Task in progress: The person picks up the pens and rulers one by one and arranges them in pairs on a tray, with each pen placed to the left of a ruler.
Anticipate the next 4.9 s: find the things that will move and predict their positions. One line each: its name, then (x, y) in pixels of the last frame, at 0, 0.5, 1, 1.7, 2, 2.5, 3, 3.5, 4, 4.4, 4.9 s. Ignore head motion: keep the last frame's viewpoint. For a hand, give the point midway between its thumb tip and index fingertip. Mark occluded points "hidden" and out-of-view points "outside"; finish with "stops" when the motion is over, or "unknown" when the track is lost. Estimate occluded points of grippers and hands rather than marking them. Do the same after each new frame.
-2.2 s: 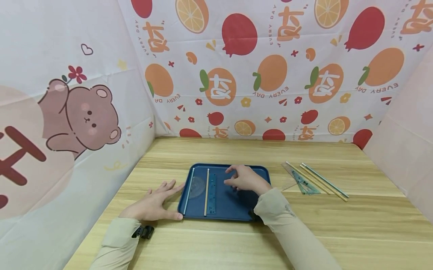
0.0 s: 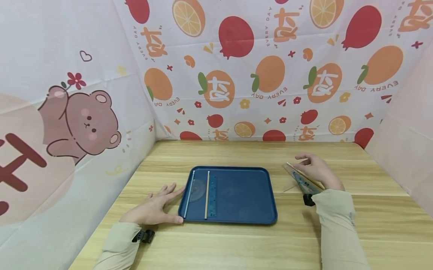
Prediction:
teal striped pencil: (325, 179) (325, 179) (325, 179) (324, 175) (324, 176) (325, 176) (328, 178) (329, 180) (329, 181) (323, 177) (310, 176)
right hand: (283, 162) (297, 162) (307, 165) (313, 172) (314, 174) (317, 175) (316, 175) (315, 178) (314, 174) (308, 171) (298, 167)

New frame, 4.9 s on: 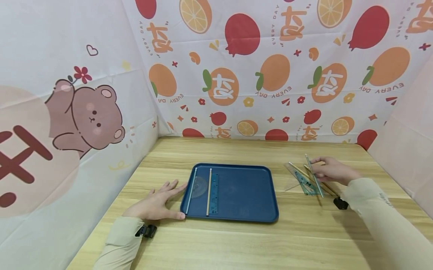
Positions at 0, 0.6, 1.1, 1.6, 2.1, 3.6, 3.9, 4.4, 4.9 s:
teal striped pencil: (314, 175) (292, 176) (271, 181) (250, 183) (235, 186) (221, 190) stops
right hand: (300, 167) (279, 166) (257, 169) (236, 172) (222, 174) (208, 178) stops

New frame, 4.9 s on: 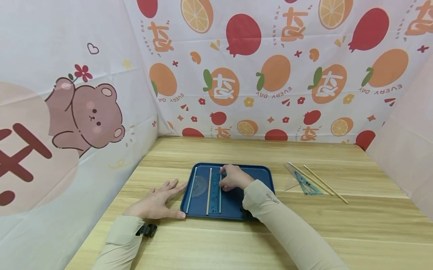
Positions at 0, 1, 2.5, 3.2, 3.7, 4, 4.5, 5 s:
right hand: (208, 179) (215, 178) (240, 170) (252, 168) (266, 163) (270, 163) (279, 165) (288, 172)

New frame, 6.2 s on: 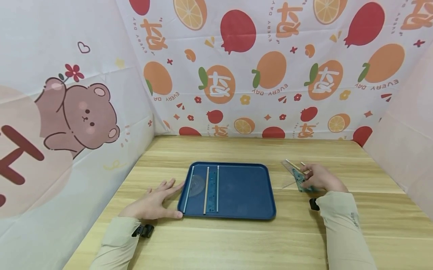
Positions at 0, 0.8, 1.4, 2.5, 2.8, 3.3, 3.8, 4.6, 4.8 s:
right hand: (291, 180) (288, 181) (287, 179) (288, 179) (289, 178) (291, 176) (289, 173) (288, 165) (287, 164)

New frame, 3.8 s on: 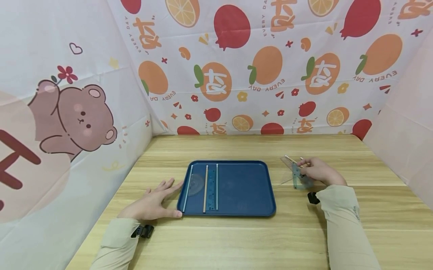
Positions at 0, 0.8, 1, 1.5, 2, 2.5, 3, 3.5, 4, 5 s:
teal triangle ruler: (300, 179) (296, 174) (295, 173) (290, 171) (284, 170) (278, 172) (274, 175) (267, 179) (262, 181) (242, 187)
right hand: (288, 169) (286, 161) (286, 160) (281, 158) (275, 160) (268, 161) (263, 165) (256, 169) (250, 171) (228, 176)

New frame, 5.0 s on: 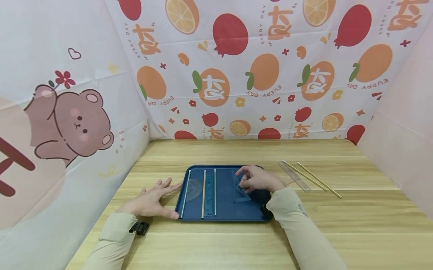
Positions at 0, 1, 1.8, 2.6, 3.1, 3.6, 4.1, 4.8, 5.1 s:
teal triangle ruler: (241, 191) (227, 198) (225, 200) stops
right hand: (227, 180) (213, 190) (210, 192) (209, 193) (210, 192) (217, 185) (231, 177) (253, 167) (261, 164)

